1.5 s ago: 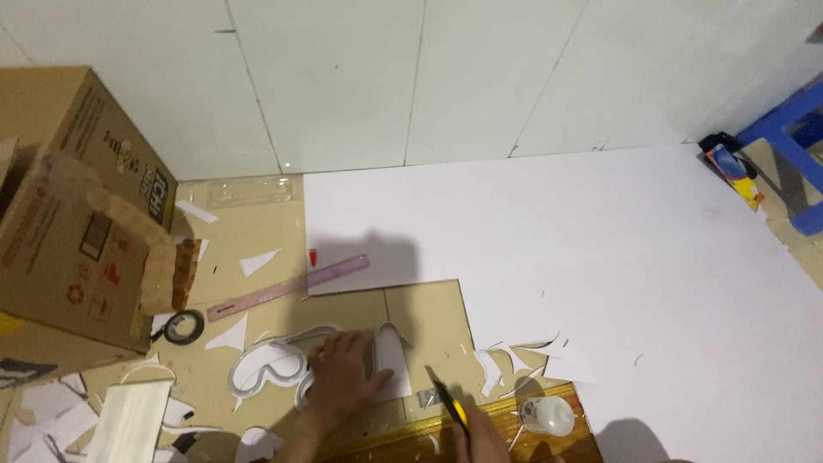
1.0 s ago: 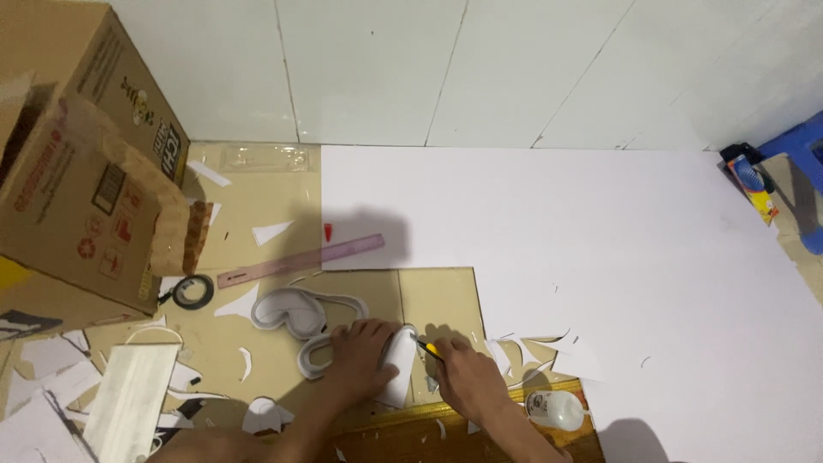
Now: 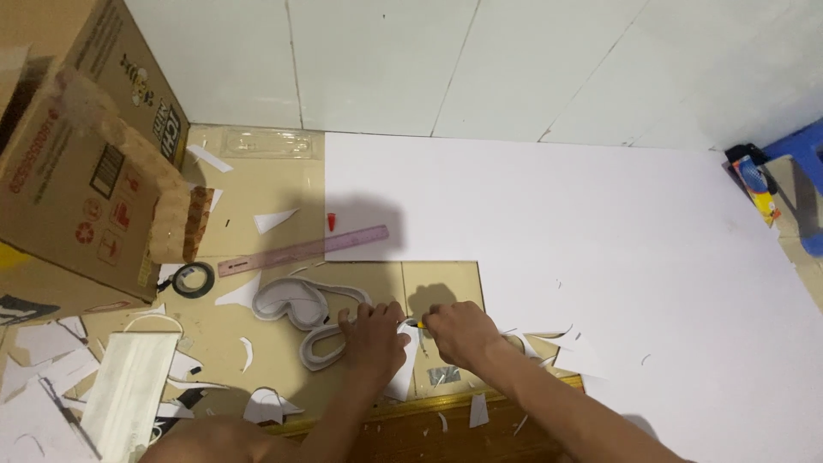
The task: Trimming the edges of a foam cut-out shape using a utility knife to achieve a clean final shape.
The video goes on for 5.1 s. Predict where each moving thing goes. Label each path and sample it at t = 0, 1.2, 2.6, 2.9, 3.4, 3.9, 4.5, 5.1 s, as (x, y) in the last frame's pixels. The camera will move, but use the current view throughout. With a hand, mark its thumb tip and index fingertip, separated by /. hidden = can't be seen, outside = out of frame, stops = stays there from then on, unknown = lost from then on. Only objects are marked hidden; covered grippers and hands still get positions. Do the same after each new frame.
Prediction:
yellow and black utility knife: (420, 325) (458, 328) (451, 338) (449, 345) (447, 356) (450, 395) (498, 449) outside
white curvy foam cut-out with heart: (327, 323) (343, 316) (344, 318) (342, 318) (342, 319) (342, 319) (345, 323) (355, 327)
left hand: (399, 339)/(398, 321) (409, 356)/(419, 324) (410, 354)/(423, 324) (407, 351)/(423, 320) (410, 352)/(420, 328) (408, 351)/(419, 329) (416, 327)/(422, 317) (417, 327)/(412, 331)
right hand: (444, 330)/(443, 326) (458, 337)/(452, 328) (444, 361)/(446, 348) (441, 368)/(447, 371) (431, 384)/(432, 383) (436, 415)/(436, 386) (436, 440)/(449, 413) (421, 378)/(413, 364)

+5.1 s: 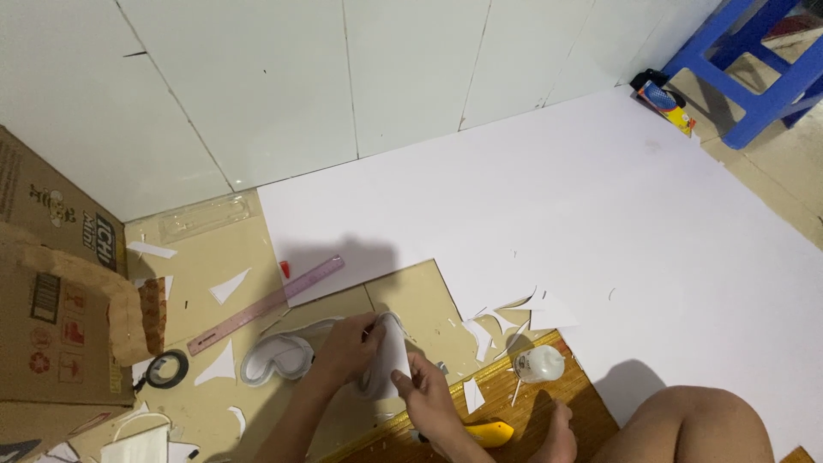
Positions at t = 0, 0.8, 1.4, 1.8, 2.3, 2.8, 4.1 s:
white curvy foam cut-out with heart: (319, 352) (317, 364) (321, 366) (321, 380) (321, 380) (327, 388) (322, 389)
left hand: (378, 332)/(377, 338) (378, 348)/(381, 329) (385, 365)/(385, 375) (383, 378)/(382, 386) (381, 382)/(387, 384) (385, 390)/(385, 399) (377, 410)/(375, 363)
right hand: (395, 378)/(385, 368) (397, 377)/(387, 359) (405, 376)/(394, 365) (405, 384)/(407, 374) (409, 369)/(399, 364) (405, 373)/(400, 364) (400, 392)/(390, 365)

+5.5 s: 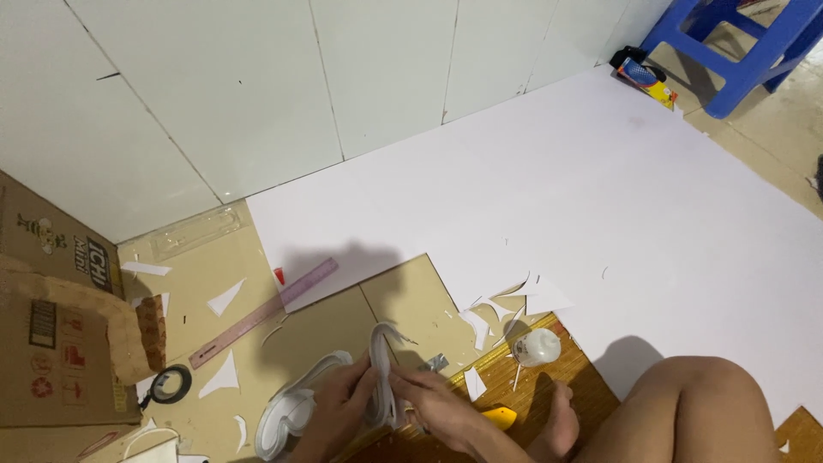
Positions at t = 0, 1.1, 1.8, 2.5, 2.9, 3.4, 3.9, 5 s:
white curvy foam cut-out with heart: (327, 388) (334, 390) (340, 395) (337, 385) (335, 386) (330, 386) (324, 393) (310, 392)
white foam offcut: hidden hidden hidden hidden (395, 338) (385, 333) (381, 338) (468, 344)
left hand: (373, 377)/(380, 355) (379, 374)/(377, 375) (375, 352)/(374, 349) (370, 324)/(357, 321) (367, 343)/(370, 322) (369, 340)/(371, 326) (365, 341)/(367, 334) (373, 349)/(373, 346)
right hand: (394, 377)/(378, 372) (394, 374)/(401, 372) (402, 367)/(404, 351) (389, 345)/(398, 345) (387, 346)/(401, 342) (380, 342)/(388, 338) (377, 340)/(387, 342) (477, 325)/(469, 329)

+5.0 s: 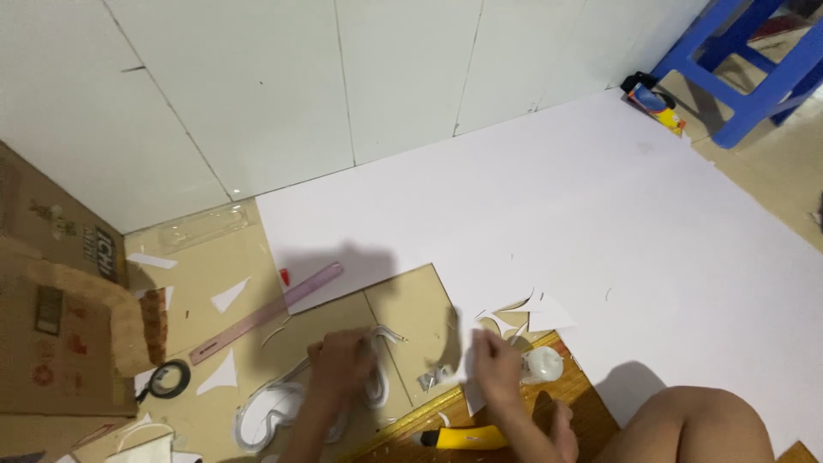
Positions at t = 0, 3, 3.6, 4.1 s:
yellow and black utility knife: (468, 437) (426, 376) (311, 329) (318, 335)
white curvy foam cut-out with heart: (306, 396) (355, 344) (347, 355) (353, 355)
white foam offcut: (468, 354) (447, 341) stops
left hand: (371, 355)/(371, 351) (322, 375)/(290, 340) (323, 373)/(294, 342) (327, 375)/(298, 344)
right hand: (477, 335)/(468, 339) (434, 388)/(428, 367) (315, 329)/(316, 321) (328, 335)/(329, 337)

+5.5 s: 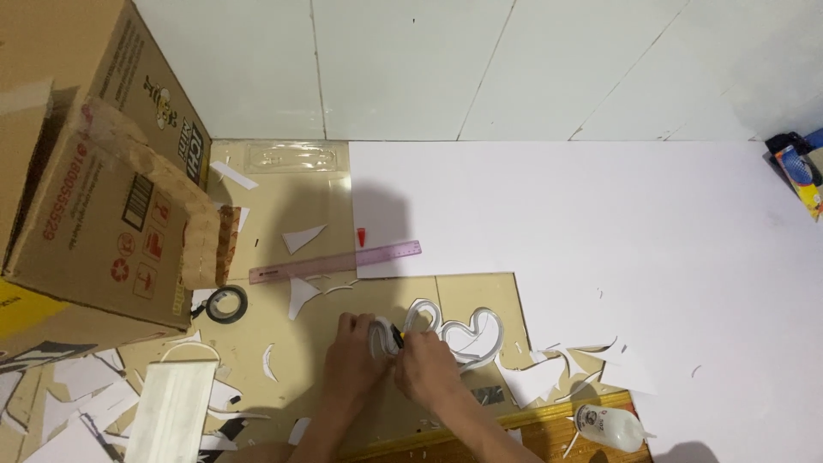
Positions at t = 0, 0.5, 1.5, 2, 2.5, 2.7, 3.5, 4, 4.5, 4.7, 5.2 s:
yellow and black utility knife: (399, 336) (398, 340) (400, 346) (404, 351) (461, 443) hidden hidden hidden hidden hidden hidden
white curvy foam cut-out with heart: (435, 334) (434, 334) (433, 336) (434, 336) (437, 342) (442, 345) (442, 358) (445, 356) (446, 349) (441, 346) (438, 336)
left hand: (389, 359)/(372, 318) (384, 359)/(371, 320) (390, 362)/(373, 322) (393, 363)/(376, 326) (396, 363)/(374, 316) (397, 371)/(381, 313) (398, 340)/(396, 321) (402, 344)/(404, 332) (401, 336)/(404, 324) (396, 332)/(399, 316) (392, 324)/(386, 295)
right hand: (404, 358)/(410, 359) (394, 363)/(410, 362) (400, 362)/(415, 354) (418, 361)/(424, 355) (470, 445)/(462, 421) (459, 454)/(456, 421) (418, 349)/(421, 339) (427, 354)/(423, 347) (431, 348)/(416, 338) (420, 342)/(415, 339) (412, 329)/(417, 337)

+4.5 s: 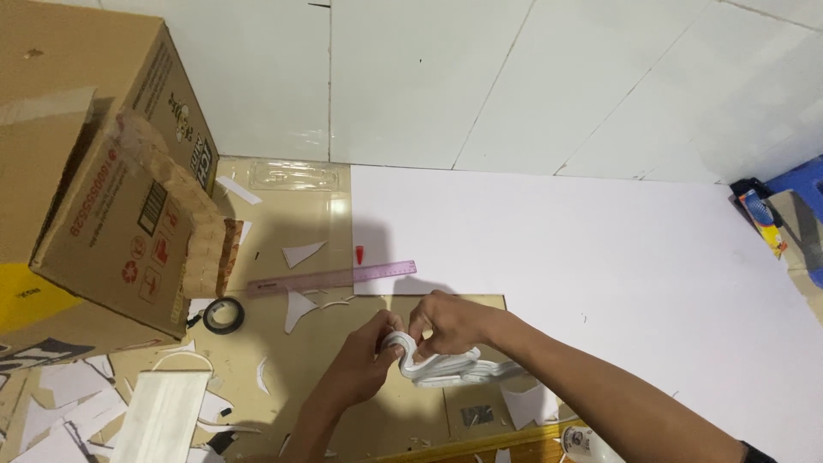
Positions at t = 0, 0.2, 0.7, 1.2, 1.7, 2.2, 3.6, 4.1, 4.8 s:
white curvy foam cut-out with heart: (440, 364) (435, 361) (433, 352) (430, 350) (435, 340) (429, 351) (438, 360) stops
left hand: (397, 351)/(401, 339) (393, 346)/(397, 331) (390, 339)/(385, 310) (389, 342)/(384, 321) (385, 339)/(376, 324) (386, 346)/(385, 327) (391, 348)/(386, 332) (394, 350)/(388, 341) (402, 356)/(407, 335)
right hand: (425, 363)/(412, 353) (415, 357)/(410, 354) (408, 344)/(412, 353) (411, 352)/(412, 355) (407, 344)/(402, 360) (416, 346)/(419, 355) (417, 349)/(416, 349) (418, 349)/(417, 345) (427, 357)/(436, 357)

